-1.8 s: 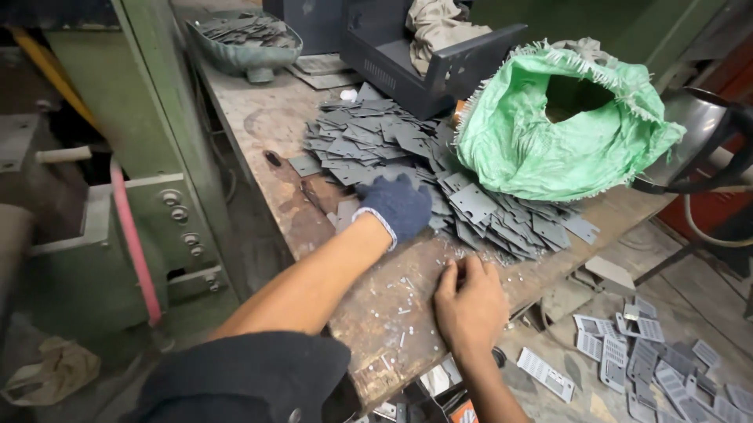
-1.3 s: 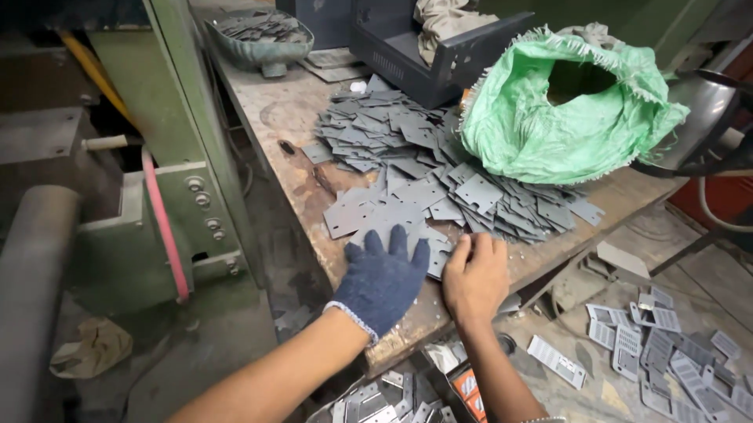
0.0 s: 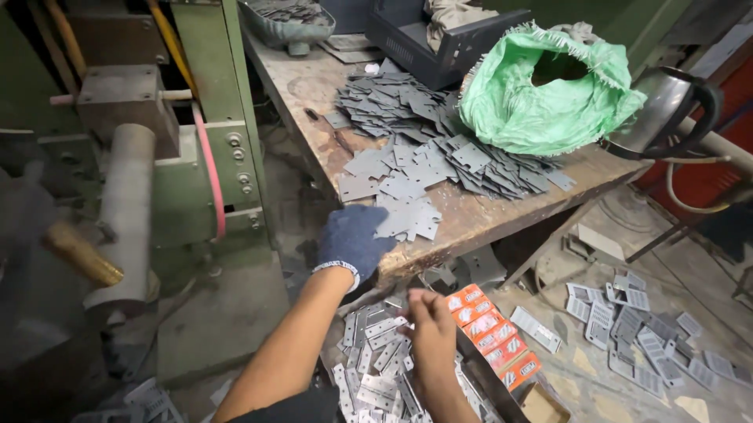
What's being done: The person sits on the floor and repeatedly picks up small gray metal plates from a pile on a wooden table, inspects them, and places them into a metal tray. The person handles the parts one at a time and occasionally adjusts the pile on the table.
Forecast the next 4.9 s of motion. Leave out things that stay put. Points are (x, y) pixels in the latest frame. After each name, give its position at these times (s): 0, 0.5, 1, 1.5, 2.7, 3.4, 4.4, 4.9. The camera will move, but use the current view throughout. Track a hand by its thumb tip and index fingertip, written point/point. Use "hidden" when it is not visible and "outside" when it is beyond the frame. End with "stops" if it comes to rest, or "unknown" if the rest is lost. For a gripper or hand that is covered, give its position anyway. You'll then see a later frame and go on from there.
stack of gray metal plates: hidden (413, 335) (399, 397) (395, 399) (394, 405) (400, 397) (390, 392) (390, 387)
gray metal plate: hidden hidden hidden hidden hidden (404, 223) (430, 254) hidden
left hand: (393, 241)/(382, 211) (391, 320)/(395, 320) (377, 356)/(400, 347) (367, 350)/(411, 361) (385, 362)/(399, 356) (390, 357)/(400, 351) (372, 352)/(394, 347) unknown
right hand: (417, 295)/(411, 294) (452, 343)/(437, 335) (412, 399)/(419, 394) outside/(413, 390) (428, 267)/(442, 254) (414, 245)/(417, 223) (445, 260)/(448, 256) (416, 230)/(427, 222)

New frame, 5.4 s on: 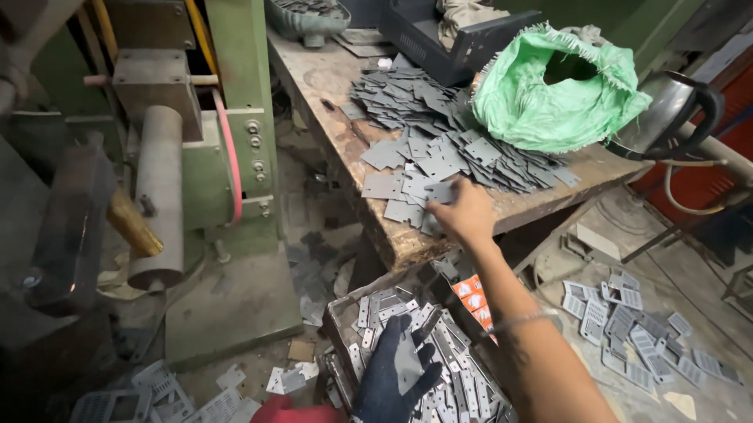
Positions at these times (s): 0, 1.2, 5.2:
left hand: (386, 372)/(412, 366) (376, 319)/(409, 319) (385, 408)/(404, 404)
right hand: (429, 206)/(457, 188) (441, 250)/(442, 219) (452, 226)/(451, 219)

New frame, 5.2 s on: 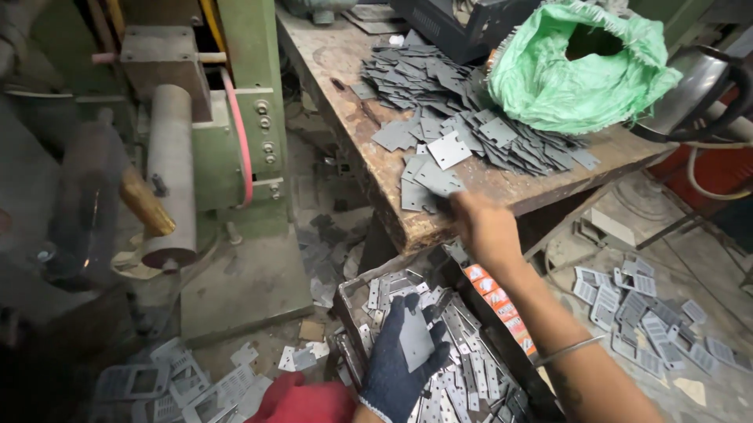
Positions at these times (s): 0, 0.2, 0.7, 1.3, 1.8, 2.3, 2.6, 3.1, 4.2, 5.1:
stack of gray metal plates: (415, 340) (415, 348) (406, 349) (416, 358) (415, 355) (415, 345) (415, 349) (414, 349) (417, 352) (404, 352)
pair of notched gray metal plates: (439, 180) (455, 229) (438, 309) (418, 346) (430, 289) hidden hidden hidden hidden hidden
pair of gray metal plates: hidden hidden hidden hidden hidden hidden hidden hidden (421, 192) (435, 316)
left hand: (391, 389)/(410, 385) (392, 310)/(414, 307) (378, 307)/(423, 300) (403, 311)/(432, 309) (388, 308)/(428, 311) (389, 312)/(417, 302) (402, 306)/(419, 307) (397, 309)/(405, 307) (399, 312)/(417, 309) (372, 309)/(416, 300)
right hand: (459, 207)/(458, 200) (469, 227)/(471, 223) (453, 303)/(449, 305) (452, 346)/(423, 348) (444, 312)/(441, 309) (421, 368)/(427, 349) (444, 229)/(451, 223) (455, 204)/(451, 187) (408, 205)/(436, 158) (455, 300)/(444, 299)

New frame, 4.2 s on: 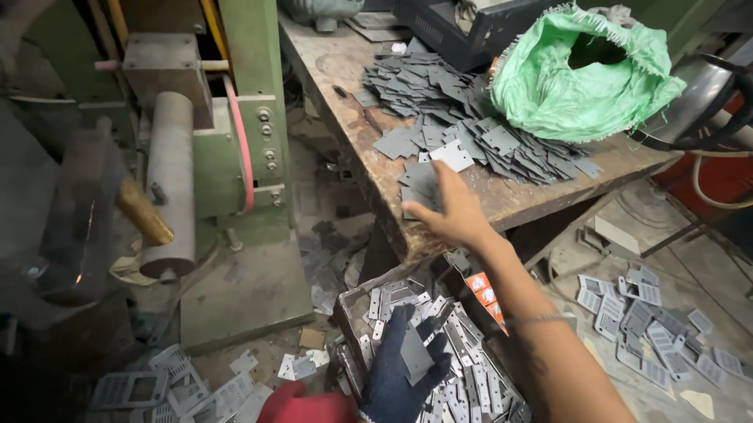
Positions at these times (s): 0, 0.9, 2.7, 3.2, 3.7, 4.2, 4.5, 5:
pair of gray metal plates: (421, 194) (433, 318) hidden hidden hidden hidden hidden hidden
few gray metal plates: hidden (440, 192) (440, 192) (436, 191) (461, 223) (435, 333) (461, 306) (447, 354)
left hand: (397, 314)/(415, 310) (370, 310)/(414, 302) unknown
right hand: (408, 206)/(437, 160) (453, 302)/(442, 301) (449, 211)/(459, 189) (430, 213)/(440, 197) (489, 218)/(487, 223) (452, 306)/(449, 310) (478, 295)/(468, 294) (461, 341)/(450, 334)

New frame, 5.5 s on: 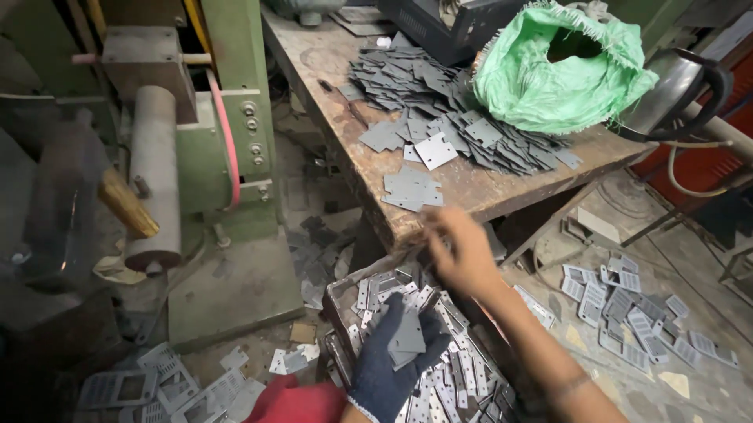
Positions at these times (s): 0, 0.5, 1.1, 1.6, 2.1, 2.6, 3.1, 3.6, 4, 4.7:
stack of gray metal plates: (407, 337) (406, 336) (403, 340) (400, 352) (403, 346) (404, 342) (402, 339) (402, 348) stops
few gray metal plates: (421, 194) (406, 193) (433, 224) (414, 332) hidden hidden hidden hidden hidden hidden
few gray metal plates: hidden hidden (410, 191) (410, 191) (410, 191) (414, 186) (432, 181) (427, 318) (412, 337) hidden
left hand: (389, 304)/(407, 297) (392, 305)/(405, 299) (387, 311)/(402, 297) (385, 315)/(405, 301) (380, 305)/(419, 300) (381, 306)/(406, 297) (385, 307)/(397, 302) (373, 301)/(415, 300) (384, 310)/(418, 309) (375, 307)/(421, 306)
right hand: (427, 240)/(423, 219) (405, 219)/(407, 193) (453, 226)/(445, 228) (424, 338)/(431, 319) (405, 386)/(396, 292) (406, 200)/(426, 175) (441, 183)/(448, 184) (442, 300)/(432, 304) (413, 312)/(409, 309) (406, 352)/(392, 290)

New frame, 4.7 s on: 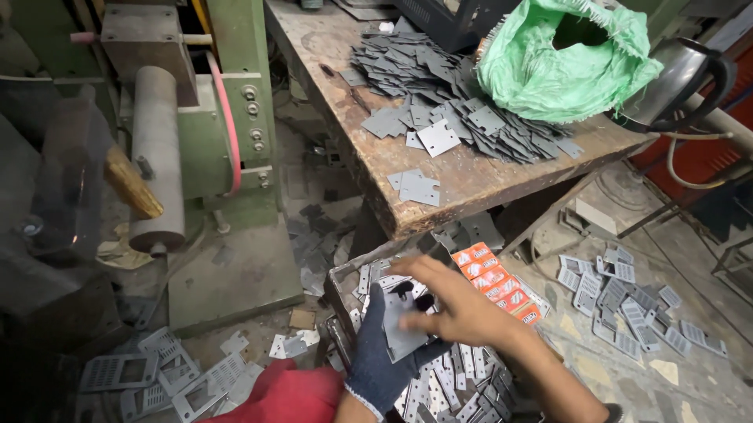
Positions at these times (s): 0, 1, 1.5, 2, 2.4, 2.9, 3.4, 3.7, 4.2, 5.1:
stack of gray metal plates: (404, 325) (402, 323) (398, 325) (400, 325) (400, 329) (401, 330) (403, 337) (407, 340) (410, 347) (593, 408)
few notched gray metal plates: (415, 188) (404, 201) (434, 223) (414, 308) (441, 289) hidden hidden hidden hidden hidden
left hand: (373, 288)/(418, 288) (377, 288)/(400, 288) (376, 288)/(398, 288) (387, 300)/(404, 285) (386, 298)/(394, 281) (376, 293)/(400, 300) (384, 292)/(417, 293) (385, 299)/(420, 297) (395, 306)/(427, 308) (414, 298)/(435, 299)
right hand: (403, 330)/(390, 271) (421, 225)/(404, 185) (440, 213)/(437, 216) (408, 313)/(421, 311) (454, 292)/(444, 276) (417, 342)/(392, 294) (404, 376)/(391, 286) (402, 377)/(387, 294) (401, 381)/(392, 290) outside/(604, 368)

